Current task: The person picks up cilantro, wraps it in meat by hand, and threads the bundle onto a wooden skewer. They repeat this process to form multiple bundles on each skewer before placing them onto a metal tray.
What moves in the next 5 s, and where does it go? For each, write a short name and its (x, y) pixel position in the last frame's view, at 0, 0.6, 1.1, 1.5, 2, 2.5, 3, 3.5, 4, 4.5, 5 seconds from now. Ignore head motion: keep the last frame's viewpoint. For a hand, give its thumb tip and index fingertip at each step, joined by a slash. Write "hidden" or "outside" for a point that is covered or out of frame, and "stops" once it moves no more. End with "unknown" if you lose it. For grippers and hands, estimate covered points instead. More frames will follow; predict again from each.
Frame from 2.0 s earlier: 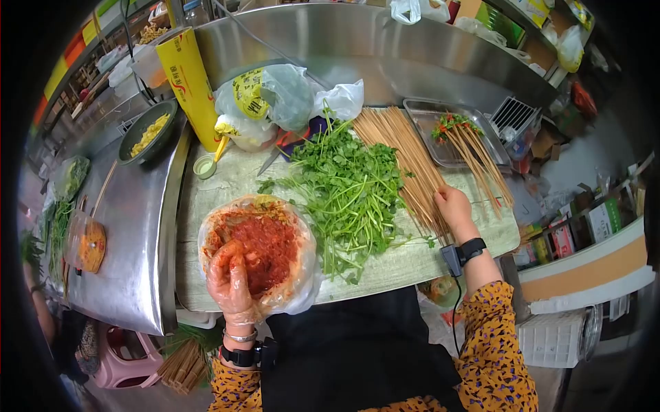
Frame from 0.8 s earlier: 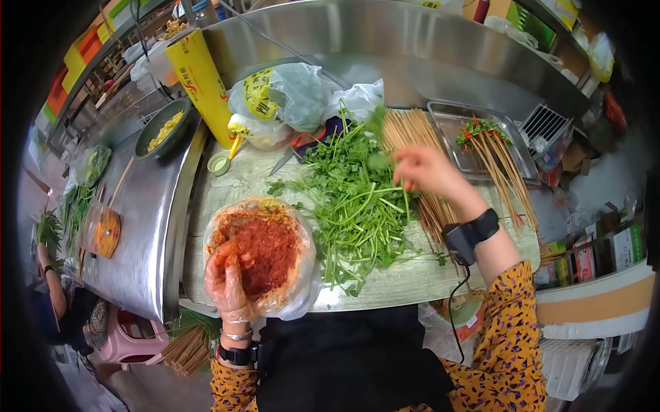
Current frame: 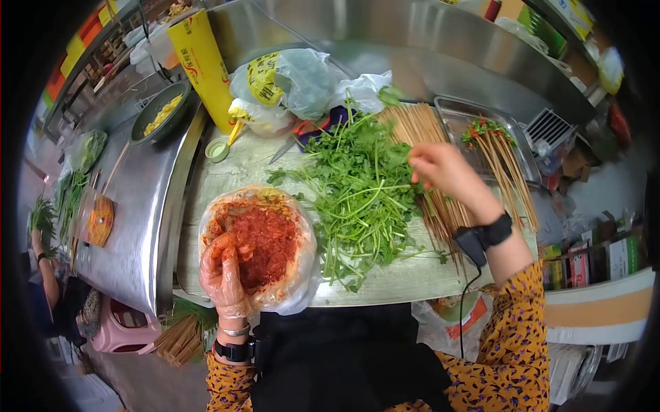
cilantro sprig: hidden (363, 151) (403, 106) (402, 126) (348, 209) (286, 263) (281, 263) (303, 287) (325, 272) stops
left hand: (229, 254)/(225, 241) (230, 257)/(225, 242) (231, 258)/(227, 241) (231, 257)/(227, 242) (231, 256)/(225, 240) (296, 278)/(292, 275) (270, 276)/(273, 263) (275, 299)/(273, 289) (236, 273)/(234, 264) (248, 280)/(250, 273) (234, 249)/(232, 241)
right hand: (414, 155)/(412, 157) (363, 158)/(374, 160) (407, 125)/(395, 130) (410, 150)/(399, 153) (356, 213)/(350, 210) (295, 275)/(290, 266) (293, 273)/(292, 259) (316, 282)/(316, 274) (338, 272)/(340, 263) stops

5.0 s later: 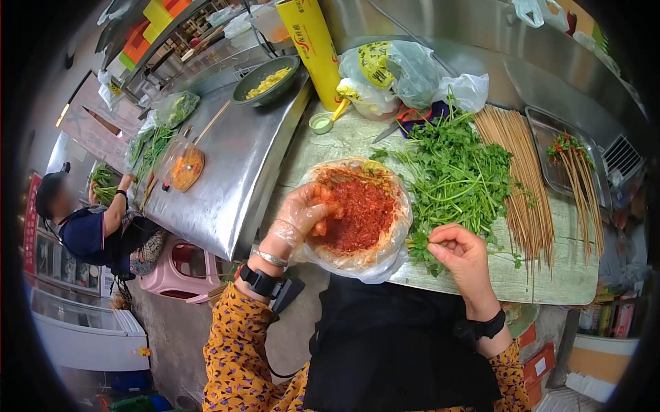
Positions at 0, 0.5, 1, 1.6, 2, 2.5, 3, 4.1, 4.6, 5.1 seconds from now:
cilantro sprig: (421, 247) (413, 242) (378, 234) (370, 214) (373, 214) (371, 210) (358, 187) (370, 222) (374, 222) (365, 216)
piece of red marinated meat: (328, 201) (334, 197) (368, 231) (362, 220) (363, 221) (362, 217) (353, 198) (357, 228) (364, 228) (358, 225)
pair of wooden skewers: hidden hidden hidden hidden (536, 177) (558, 144) (463, 197) (466, 207) (483, 208) (477, 217)
left hand: (334, 208)/(333, 201) (337, 200)/(340, 199) (365, 229)/(369, 219) (356, 221)/(354, 210) (357, 222)/(356, 212) (357, 221)/(357, 211) (340, 204)/(338, 192) (350, 238)/(353, 222) (357, 236)/(355, 215) (351, 233)/(352, 215)
right hand: (432, 250)/(434, 241) (423, 239)/(422, 232) (386, 231)/(388, 224) (530, 174)/(535, 171) (530, 178)/(535, 181) (562, 122)/(566, 121) (458, 199)/(451, 195) (465, 187)/(444, 200) (464, 191)/(446, 203) (464, 201)/(444, 209)

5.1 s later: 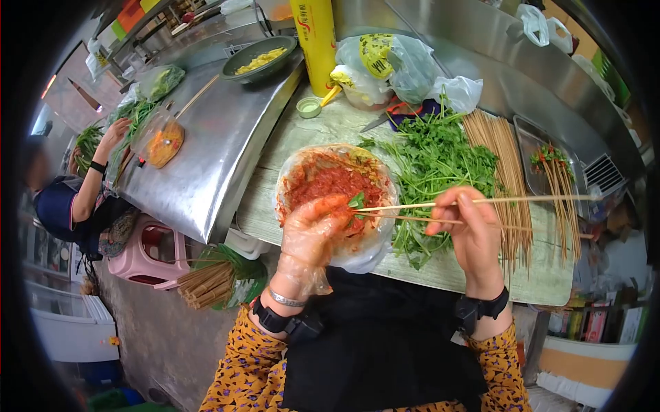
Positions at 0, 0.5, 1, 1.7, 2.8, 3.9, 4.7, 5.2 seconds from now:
cilantro sprig: (357, 203) (357, 195) (358, 184) (341, 183) (560, 124) hidden hidden hidden
piece of red marinated meat: (350, 211) (352, 206) (350, 194) (334, 192) (563, 133) hidden hidden hidden
pair of wooden skewers: (474, 211) (455, 213) (469, 259) (412, 288) (579, 194) hidden hidden hidden
cilantro sprig: hidden hidden hidden hidden hidden (486, 149) (456, 236) (512, 187)
left hand: (342, 219)/(344, 201) (340, 210)/(342, 193) (339, 202)/(341, 186) (326, 198)/(327, 186) (325, 196)/(323, 181) (325, 204)/(328, 189) (329, 206)/(331, 190) (332, 205)/(334, 190)
right hand: (463, 194)/(442, 201) (454, 207)/(437, 209) (445, 237)/(428, 235) (370, 246)/(368, 238) (578, 198)/(574, 185) (488, 149)/(486, 153) (458, 238)/(453, 234) (518, 187)/(515, 194)

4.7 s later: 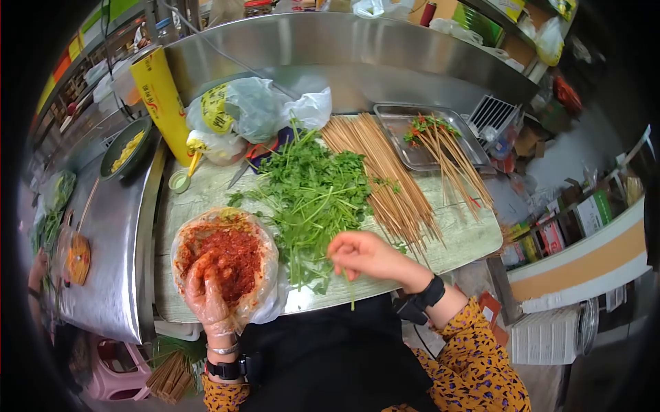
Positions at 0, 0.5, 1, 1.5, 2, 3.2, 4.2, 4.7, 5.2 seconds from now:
cilantro sprig: (335, 252) (386, 176) (387, 174) (359, 180) (303, 229) (264, 257) (260, 261) (267, 264) (305, 272)
left hand: (212, 275)/(209, 260) (213, 274)/(211, 259) (212, 275)/(209, 261) (212, 277)/(209, 262) (223, 270)/(210, 251) (252, 263)/(256, 258) (243, 274)/(244, 266) (261, 281)/(257, 269) (187, 273)/(185, 266)
right hand: (338, 253)/(333, 252) (391, 174)/(391, 181) (392, 187)/(393, 189) (362, 188)/(360, 192) (318, 231)/(318, 227) (270, 262)/(271, 251) (276, 263)/(270, 255) (278, 273)/(275, 260) (319, 262)/(320, 255)

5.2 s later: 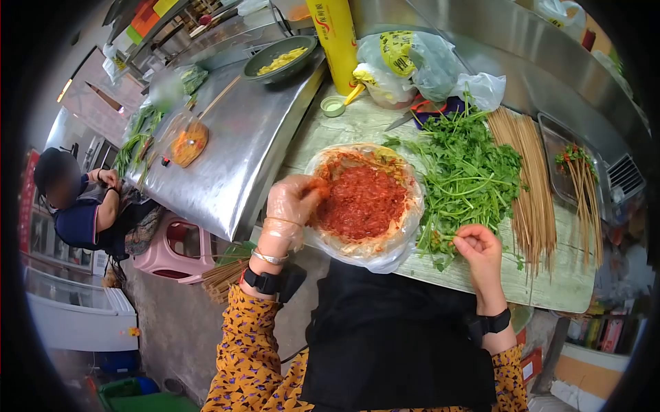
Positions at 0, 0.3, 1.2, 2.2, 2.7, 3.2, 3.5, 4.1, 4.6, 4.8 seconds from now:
cilantro sprig: (441, 243) (436, 252) stops
piece of red marinated meat: hidden hidden hidden (356, 185) (356, 186) (360, 192) (363, 193) (367, 193) (376, 205) (366, 199)
left hand: (323, 194)/(323, 186) (350, 222)/(350, 215) (349, 209)/(345, 204) (360, 196)/(363, 188) (356, 192)/(360, 182) (363, 199)/(367, 190) (362, 199)/(365, 189) (367, 200)/(371, 192) (375, 210)/(377, 201) (364, 200)/(371, 193)
right hand: (458, 240)/(462, 234) (451, 255)/(455, 251) stops

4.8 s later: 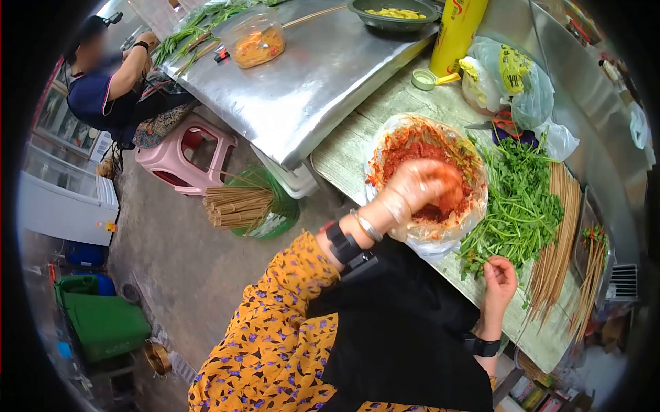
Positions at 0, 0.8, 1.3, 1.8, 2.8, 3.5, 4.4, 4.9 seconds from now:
cilantro sprig: (473, 263) hidden hidden hidden (480, 213) (473, 200) (457, 163) (465, 181)
piece of red marinated meat: (452, 183) (455, 174) (451, 173) (446, 180) (471, 211) (463, 199) (450, 170) (457, 182)
pair of wooden skewers: hidden hidden hidden hidden hidden hidden (582, 217) (618, 231)
left hand: (451, 183)/(457, 181) (452, 177)/(457, 170) (452, 181)/(457, 173) (450, 181)/(455, 175) (466, 208)/(472, 202) (461, 204)/(465, 196) (439, 164)/(442, 157) (452, 176)/(454, 171)
right hand: (486, 267)/(492, 263) (403, 261)/(359, 238) (395, 264)/(348, 236) (419, 258)/(402, 240) (524, 219)/(528, 215) (565, 244)/(570, 252) (575, 251)/(579, 257) (616, 231)/(610, 223)

